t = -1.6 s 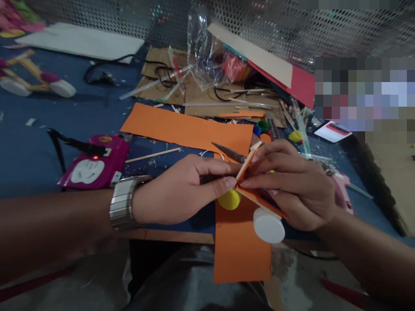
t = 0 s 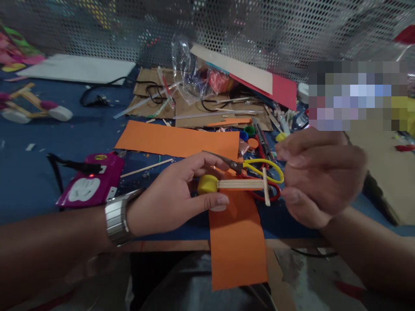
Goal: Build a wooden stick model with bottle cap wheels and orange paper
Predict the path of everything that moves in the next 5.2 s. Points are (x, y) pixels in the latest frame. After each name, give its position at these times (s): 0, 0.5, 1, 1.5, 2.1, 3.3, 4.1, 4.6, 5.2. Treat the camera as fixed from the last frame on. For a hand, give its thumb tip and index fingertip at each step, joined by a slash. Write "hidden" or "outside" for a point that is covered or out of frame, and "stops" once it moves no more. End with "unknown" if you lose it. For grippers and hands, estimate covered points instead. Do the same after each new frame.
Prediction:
wooden stick scooter model with bottle cap wheels and orange strip: (228, 184) (229, 195) (233, 186) (227, 199) (222, 204) (212, 204) (211, 205) (211, 205) (214, 203)
left hand: (234, 203)/(229, 172) (235, 209)/(231, 176) (233, 206)/(232, 178) (229, 192)/(224, 193) (226, 193)/(218, 202) (225, 187)/(216, 198) (230, 188)/(202, 205) (227, 187)/(203, 205) (227, 191)/(211, 206)
right hand: (247, 200)/(235, 184) (246, 197)/(232, 194) (242, 192)/(238, 188) (223, 188)/(227, 188) (222, 193)/(238, 187) (220, 189)/(233, 183) (227, 171)/(233, 177) (229, 172)/(232, 177) (226, 175)/(233, 182)

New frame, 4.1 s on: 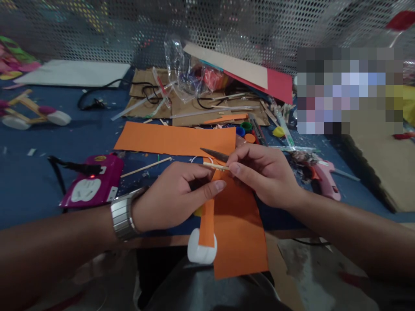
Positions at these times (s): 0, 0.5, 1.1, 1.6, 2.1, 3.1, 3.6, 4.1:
wooden stick scooter model with bottle cap wheels and orange strip: (209, 199) (209, 199) (212, 197) (215, 192) (215, 193) (217, 195) (217, 182) (218, 181)
pink hot glue gun: (321, 173) (321, 173) (321, 173) (321, 173) (321, 173) (321, 173) (321, 173) (329, 174)
left hand: (227, 182)/(201, 200) (224, 181)/(202, 200) (225, 185)/(210, 201) (225, 184)/(223, 191) (219, 185)/(222, 193) (211, 188)/(212, 195) (216, 179)/(212, 178) (222, 190)/(217, 176)
right hand: (223, 165)/(229, 171) (224, 166)/(228, 171) (222, 169)/(230, 176) (221, 175)/(229, 178) (218, 181)/(226, 181) (215, 187)/(221, 184) unknown

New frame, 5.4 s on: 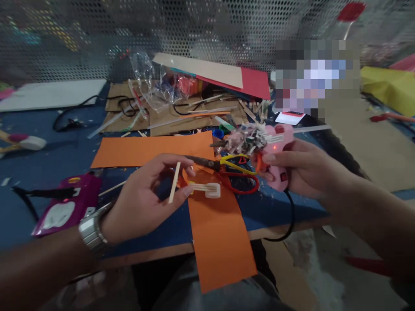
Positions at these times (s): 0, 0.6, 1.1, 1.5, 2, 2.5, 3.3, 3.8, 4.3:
wooden stick scooter model with bottle cap wheels and orange strip: (191, 186) (187, 181) (184, 174) (182, 172) (183, 175) (182, 176) (187, 176) (191, 190) (192, 198)
pink hot glue gun: hidden (249, 142) (245, 141) (242, 141) hidden hidden (248, 166) (242, 170) (238, 177)
left hand: (191, 187)/(192, 166) (183, 184)/(185, 161) (182, 174)/(177, 155) (182, 170)/(176, 152) (181, 174)/(177, 155) (183, 173)/(176, 156) (191, 172)/(185, 155) (197, 174)/(192, 157) (202, 181)/(199, 165)

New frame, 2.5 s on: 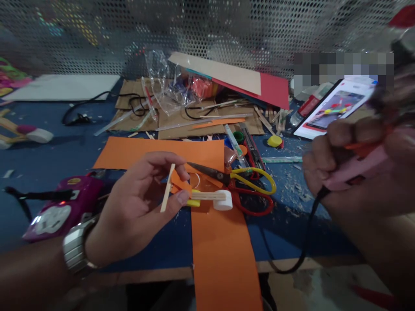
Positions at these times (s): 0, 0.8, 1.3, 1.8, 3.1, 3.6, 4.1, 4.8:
wooden stick scooter model with bottle cap wheels and orange strip: (191, 193) (196, 194) (199, 211) (199, 219) (202, 222) stops
pink hot glue gun: (379, 143) (275, 192) (273, 192) (273, 198) (269, 202) hidden hidden (269, 204)
left hand: (191, 188)/(186, 169) (201, 189)/(196, 169) (208, 193)/(204, 171) (212, 201)/(210, 179) (212, 198)/(212, 183) (211, 200)/(214, 184) (209, 196)/(213, 185) (204, 202)/(212, 182)
right hand: (381, 124)/(357, 140) (245, 213)/(265, 227) (251, 224)/(276, 230) (250, 230)/(257, 229) (250, 237)/(266, 241) unknown

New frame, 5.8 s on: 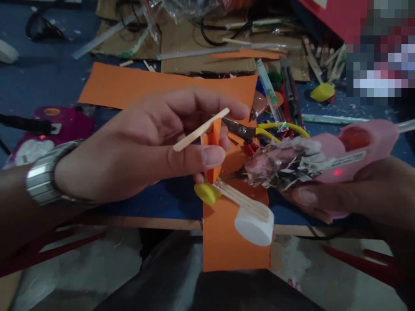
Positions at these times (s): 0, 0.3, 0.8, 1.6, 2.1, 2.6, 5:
wooden stick scooter model with bottle cap wheels and orange strip: (215, 176) (218, 182) (218, 185) (218, 191) (221, 197) (220, 200) (222, 196)
pink hot glue gun: (324, 159) (322, 161) (329, 168) (332, 175) (328, 174) (334, 175) (335, 197)
left hand: (224, 155)/(246, 129) (224, 163)/(253, 128) (224, 163)/(258, 125) (223, 173)/(263, 135) (224, 180)/(268, 143) (227, 193)/(263, 148) (228, 192)/(276, 153)
right hand: (283, 197)/(278, 191) (284, 211)/(274, 192) (298, 217)/(261, 187) (294, 223)/(268, 196) (289, 227)/(260, 197) (296, 232)/(270, 197) (304, 245)/(275, 227)

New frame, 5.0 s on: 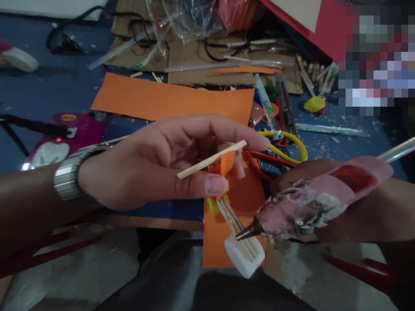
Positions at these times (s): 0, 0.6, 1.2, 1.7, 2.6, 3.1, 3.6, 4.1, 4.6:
wooden stick scooter model with bottle cap wheels and orange strip: (222, 194) (223, 200) (223, 197) (221, 179) (221, 185) (220, 184) (222, 191) (220, 172) (221, 158)
pink hot glue gun: (323, 199) (309, 183) (317, 192) (329, 186) (320, 188) (315, 185) (311, 182) (321, 162) (328, 143)
left hand: (228, 191)/(268, 159) (231, 197)/(273, 163) (229, 191)/(267, 158) (219, 165)/(255, 134) (222, 176)/(265, 147) (225, 174)/(260, 145) (227, 184)/(266, 160) (225, 166)/(254, 138) (222, 155)/(244, 113)
right hand: (297, 243)/(269, 225) (283, 235)/(253, 198) (294, 243)/(259, 213) (298, 235)/(274, 215) (287, 234)/(266, 211) unknown

